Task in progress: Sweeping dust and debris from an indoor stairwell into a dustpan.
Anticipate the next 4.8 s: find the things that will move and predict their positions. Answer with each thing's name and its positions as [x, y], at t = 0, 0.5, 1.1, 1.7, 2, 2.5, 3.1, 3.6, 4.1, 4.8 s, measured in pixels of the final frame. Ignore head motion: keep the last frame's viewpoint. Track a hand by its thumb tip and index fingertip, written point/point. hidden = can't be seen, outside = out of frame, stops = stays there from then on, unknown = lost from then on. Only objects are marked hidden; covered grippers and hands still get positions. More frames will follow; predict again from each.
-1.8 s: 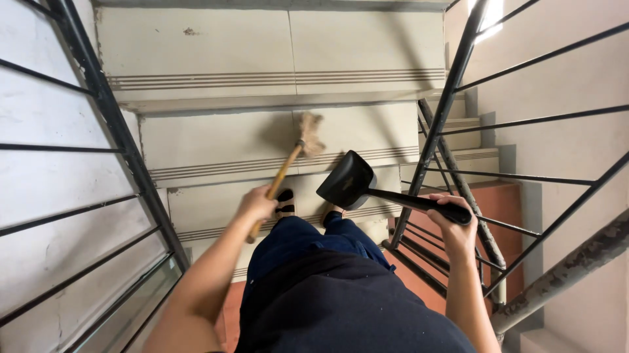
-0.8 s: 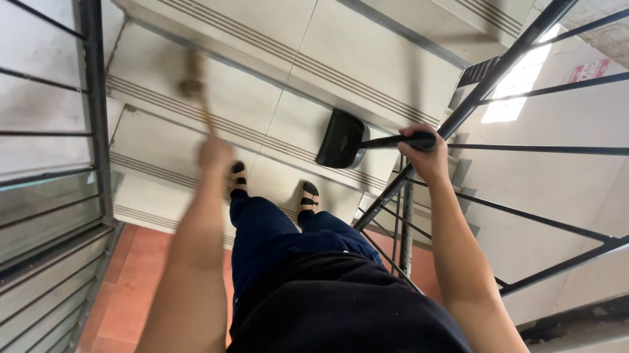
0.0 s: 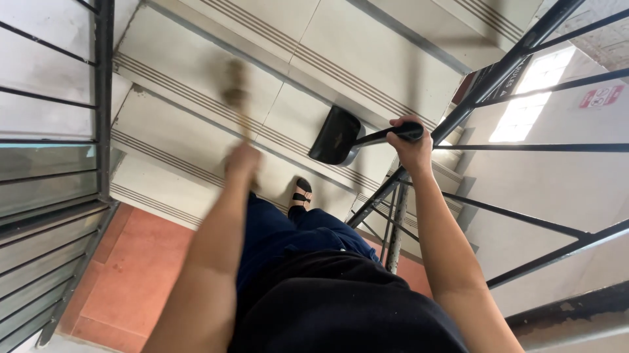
small broom with yellow wooden handle: [244, 126] [159, 118] [297, 167] [242, 179] outside [43, 222] [143, 219] [75, 114] [83, 170] [74, 174]
black long-handled dustpan: [354, 140] [361, 155] [372, 160] [315, 166] [236, 156] [73, 133] [120, 151] [133, 108] [120, 116] [72, 172]
left hand: [256, 160]/[253, 160] [175, 162]/[159, 160] [273, 206]/[277, 196] [235, 230]/[233, 212] [59, 255]/[22, 234] [78, 308]/[60, 285] [187, 269]/[177, 266] [120, 158]/[110, 145] [117, 207]/[104, 194] [83, 200]/[81, 183]
right hand: [388, 136]/[395, 127] [415, 157]/[425, 148] [421, 154]/[429, 143] [364, 150]/[373, 137] [293, 129]/[305, 115] [137, 95]/[156, 80] [135, 80]/[140, 63] [168, 59]/[177, 40] [155, 69]/[167, 53] [101, 129]/[109, 114]

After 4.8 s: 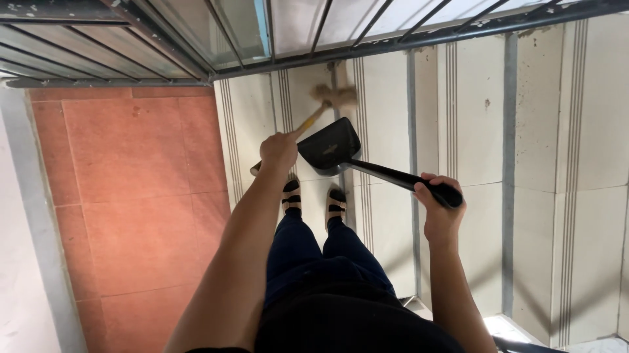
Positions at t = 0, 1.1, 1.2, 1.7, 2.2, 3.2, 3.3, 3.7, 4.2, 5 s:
small broom with yellow wooden handle: [308, 124] [300, 112] [299, 108] [331, 100] [294, 92] [296, 93] [288, 93] [309, 94] [304, 96] [290, 148]
black long-handled dustpan: [351, 160] [357, 139] [359, 137] [334, 143] [320, 149] [326, 170] [329, 173] [330, 170] [331, 173] [323, 180]
left hand: [292, 143]/[300, 129] [306, 142]/[301, 147] [311, 138]/[306, 144] [338, 126]/[332, 118] [289, 114]/[288, 116] [280, 113]/[281, 109] [270, 116]/[267, 113] [297, 113]/[297, 110] [287, 119]/[287, 111] [268, 160]/[265, 156]
right hand: [416, 182]/[433, 184] [385, 162]/[396, 166] [383, 164]/[393, 167] [350, 175]/[358, 179] [333, 174]/[341, 178] [329, 195]/[337, 201] [330, 195]/[338, 200] [330, 196]/[337, 201] stops

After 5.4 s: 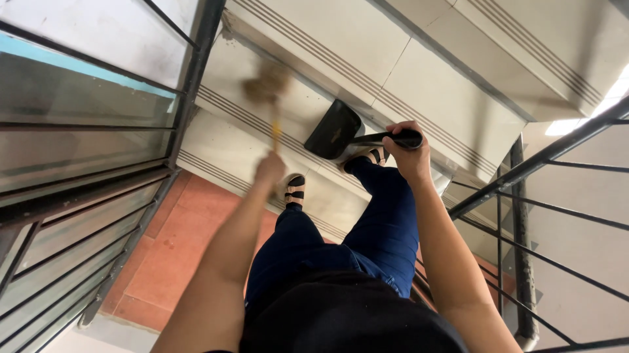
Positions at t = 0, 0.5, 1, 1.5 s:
small broom with yellow wooden handle: [276, 129] [243, 149] [252, 162] [281, 157]
black long-handled dustpan: [350, 137] [353, 156] [406, 189] [447, 208]
left hand: [279, 165]/[272, 159] [238, 205]/[224, 183] [257, 199]/[249, 199] [270, 199]/[269, 206]
right hand: [382, 140]/[394, 136] [404, 172]/[419, 167] [452, 207]/[469, 203] [494, 226]/[504, 222]

